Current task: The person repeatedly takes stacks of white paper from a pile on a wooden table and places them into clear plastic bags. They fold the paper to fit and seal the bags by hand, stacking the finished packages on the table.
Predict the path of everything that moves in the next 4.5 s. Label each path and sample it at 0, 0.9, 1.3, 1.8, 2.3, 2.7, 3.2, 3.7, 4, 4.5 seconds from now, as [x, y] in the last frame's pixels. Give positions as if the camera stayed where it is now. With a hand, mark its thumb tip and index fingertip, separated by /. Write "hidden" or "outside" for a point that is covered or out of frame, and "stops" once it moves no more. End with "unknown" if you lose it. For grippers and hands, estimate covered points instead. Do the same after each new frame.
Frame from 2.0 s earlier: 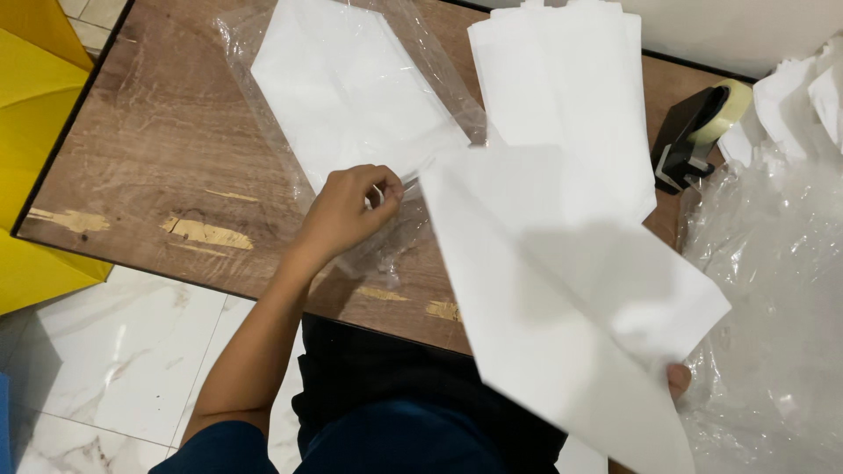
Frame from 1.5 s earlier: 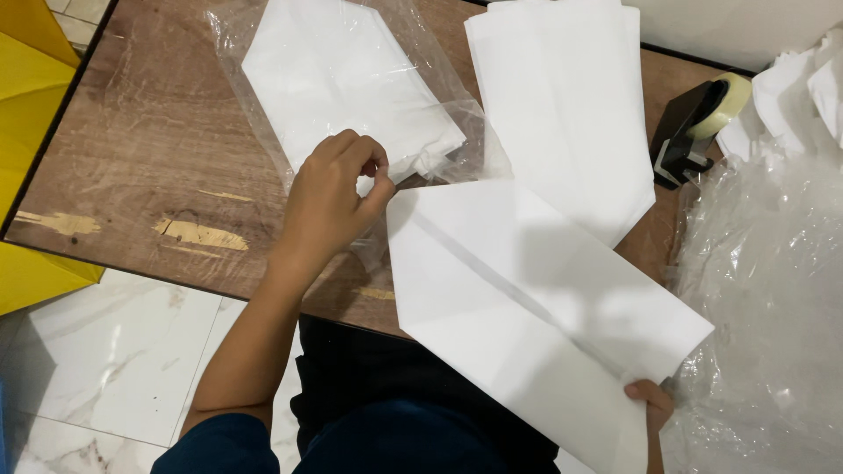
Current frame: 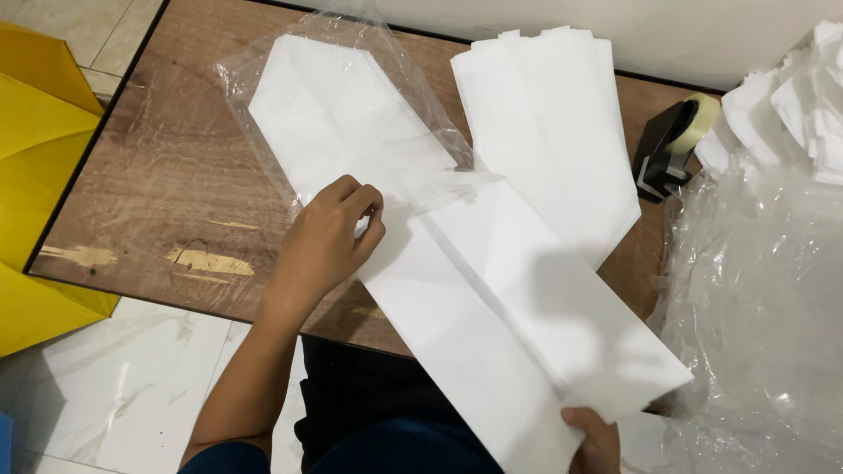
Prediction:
clear plastic bag: [353, 138] [350, 139] [352, 140] [343, 132] [340, 131] [338, 127] [341, 128] [343, 125] stops
stack of white paper: [507, 303] [428, 239] [398, 200] [380, 176] [372, 167] [366, 169] [362, 171] [378, 169] [378, 164] [360, 151]
left hand: [374, 214]/[374, 217] [377, 224]/[376, 227] [385, 230]/[384, 226] [383, 226]/[385, 222] [361, 191]/[364, 189] [355, 189]/[359, 185] [384, 217]/[384, 212] [387, 216]/[386, 215] [389, 219]/[388, 217] [382, 214]/[381, 212]
right hand: [568, 408]/[568, 370] [484, 304]/[494, 274] [445, 257]/[461, 236] [425, 217]/[441, 202] [449, 180]/[426, 177] [412, 180]/[410, 169] [391, 219]/[413, 191] [420, 213]/[432, 194] [419, 208]/[425, 189] [402, 171]/[404, 169]

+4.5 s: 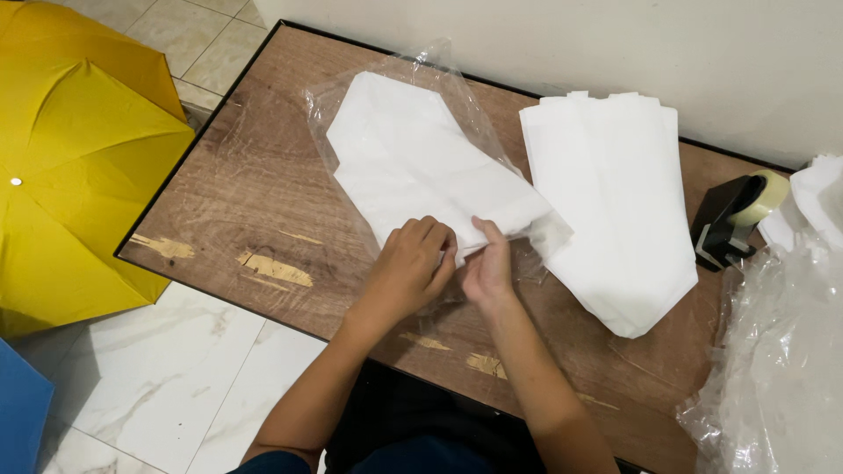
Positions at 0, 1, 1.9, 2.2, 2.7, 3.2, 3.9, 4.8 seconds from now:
stack of white paper: [428, 187] [418, 166] [412, 160] stops
stack of white paper: hidden hidden hidden hidden hidden hidden [617, 191] [642, 226]
left hand: [454, 252]/[451, 248] [462, 262]/[460, 255] [465, 263]/[463, 255] [459, 255]/[452, 238] [428, 212]/[419, 196] [446, 234]/[436, 204] [450, 246]/[449, 213] [599, 302]/[629, 277]
right hand: [468, 211]/[466, 208] [434, 220]/[425, 228] [428, 214]/[431, 230] [428, 219]/[420, 217] [446, 218]/[450, 219] [455, 264]/[456, 252] [570, 288]/[595, 254] [629, 305]/[620, 298]

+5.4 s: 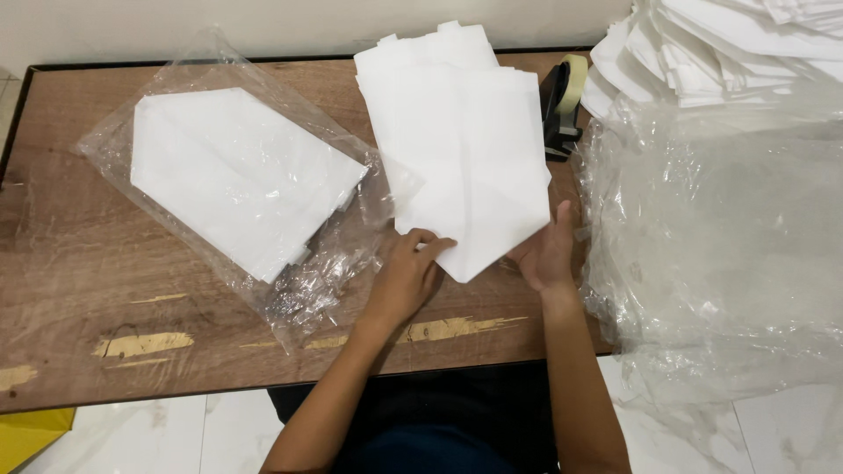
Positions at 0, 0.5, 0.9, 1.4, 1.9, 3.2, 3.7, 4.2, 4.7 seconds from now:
stack of white paper: [470, 171] [479, 154] [473, 198] [549, 122] [427, 209] [420, 160] [420, 153] [424, 159] [436, 187]
left hand: [434, 262]/[452, 246] [414, 262]/[419, 248] [428, 272]/[393, 223] [434, 281]/[422, 260] [333, 183]/[382, 185] [381, 234]/[353, 189] [379, 233]/[350, 183] [390, 239]/[360, 190] [403, 233]/[382, 191]
right hand: [570, 195]/[521, 185] [499, 219]/[531, 183] [516, 218]/[536, 191] [566, 167]/[590, 131] [483, 230]/[472, 243] [449, 246]/[453, 204] [475, 219]/[507, 190] [479, 217]/[554, 193] [483, 232]/[509, 215]

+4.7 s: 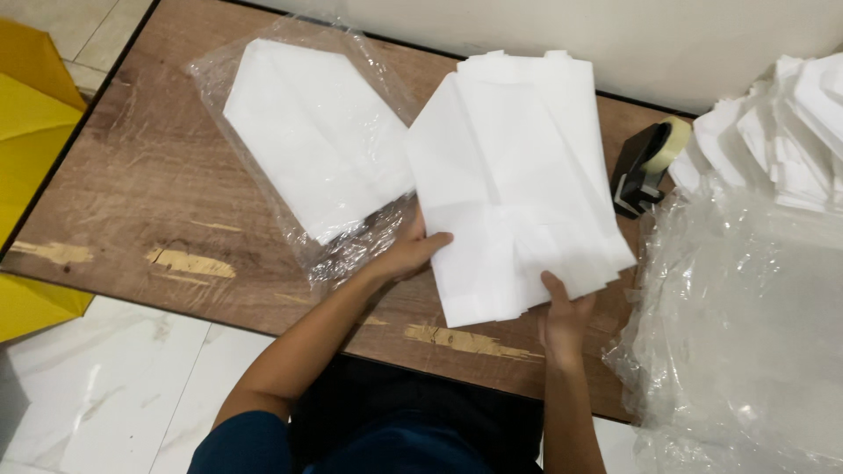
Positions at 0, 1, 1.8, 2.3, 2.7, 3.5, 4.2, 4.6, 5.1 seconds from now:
stack of white paper: [507, 204] [579, 248] [478, 325] [433, 278] [414, 269] [374, 189] [352, 161] [334, 147] [323, 148]
left hand: [464, 238]/[455, 192] [389, 246]/[375, 217] [362, 170]/[351, 165] [340, 198]/[330, 192] [356, 209]/[353, 201] [382, 231]/[390, 214] [380, 220]/[387, 210] [433, 277]/[427, 269] [423, 238]/[382, 206]
right hand: [544, 261]/[571, 253] [642, 342]/[632, 327] [552, 424]/[527, 401] [523, 341]/[481, 336] [475, 329]/[437, 332] [436, 262]/[406, 227] [411, 211]/[408, 219] [380, 174]/[379, 154] [393, 166]/[367, 136]

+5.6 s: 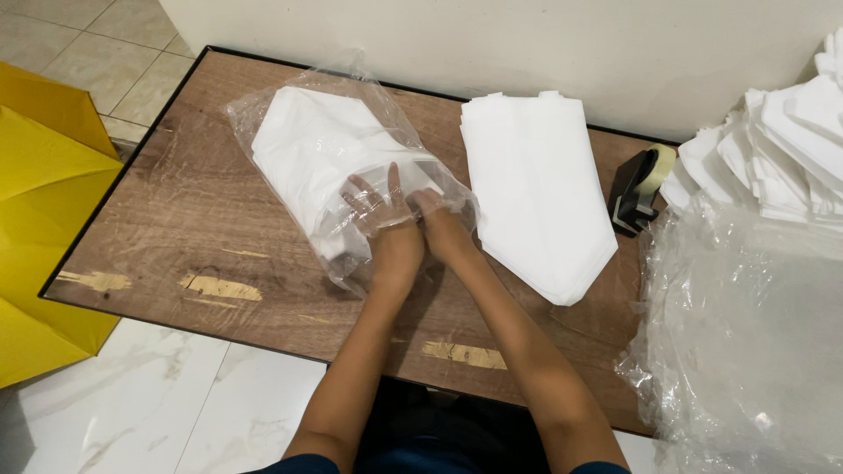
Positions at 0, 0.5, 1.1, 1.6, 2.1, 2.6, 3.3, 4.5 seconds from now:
stack of white paper: [345, 171] [338, 170] [342, 167] [334, 158] [332, 154] [341, 170] stops
left hand: [414, 190]/[393, 182] [388, 186]/[356, 171] [362, 189]/[348, 165] [420, 209]/[382, 166] [426, 207]/[379, 180] [448, 258]/[411, 240] [535, 300]/[545, 263] [467, 206]/[490, 181]
right hand: [417, 222]/[404, 198] [407, 217]/[391, 201] [397, 233]/[397, 204] [399, 182]/[392, 185] [428, 202]/[410, 188] [461, 267]/[450, 257] [582, 268]/[596, 276] [600, 199]/[633, 208]

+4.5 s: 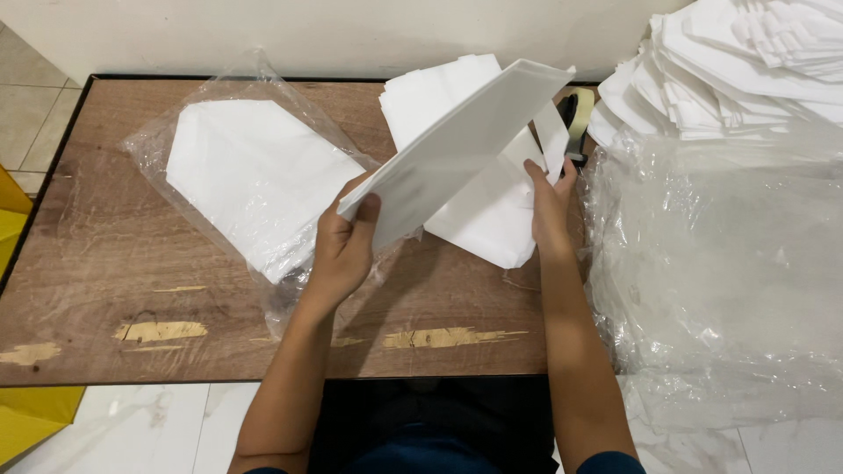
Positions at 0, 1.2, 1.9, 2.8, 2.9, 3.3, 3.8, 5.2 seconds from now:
stack of white paper: [461, 151] [445, 237] [419, 242] [434, 262] [433, 262] [417, 262] [441, 202] [498, 222]
left hand: [368, 196]/[386, 165] [355, 260]/[354, 245] [394, 298]/[382, 267] [393, 286]/[382, 270] [398, 291]/[374, 267] [394, 276]/[375, 244] [432, 300]/[410, 261] [312, 278]/[320, 261]
right hand: [524, 155]/[561, 157] [527, 229]/[554, 221] [514, 234]/[539, 222] [462, 234]/[484, 208] [456, 232]/[466, 206] [398, 259]/[416, 205] [451, 212]/[451, 180] [500, 214]/[493, 173]

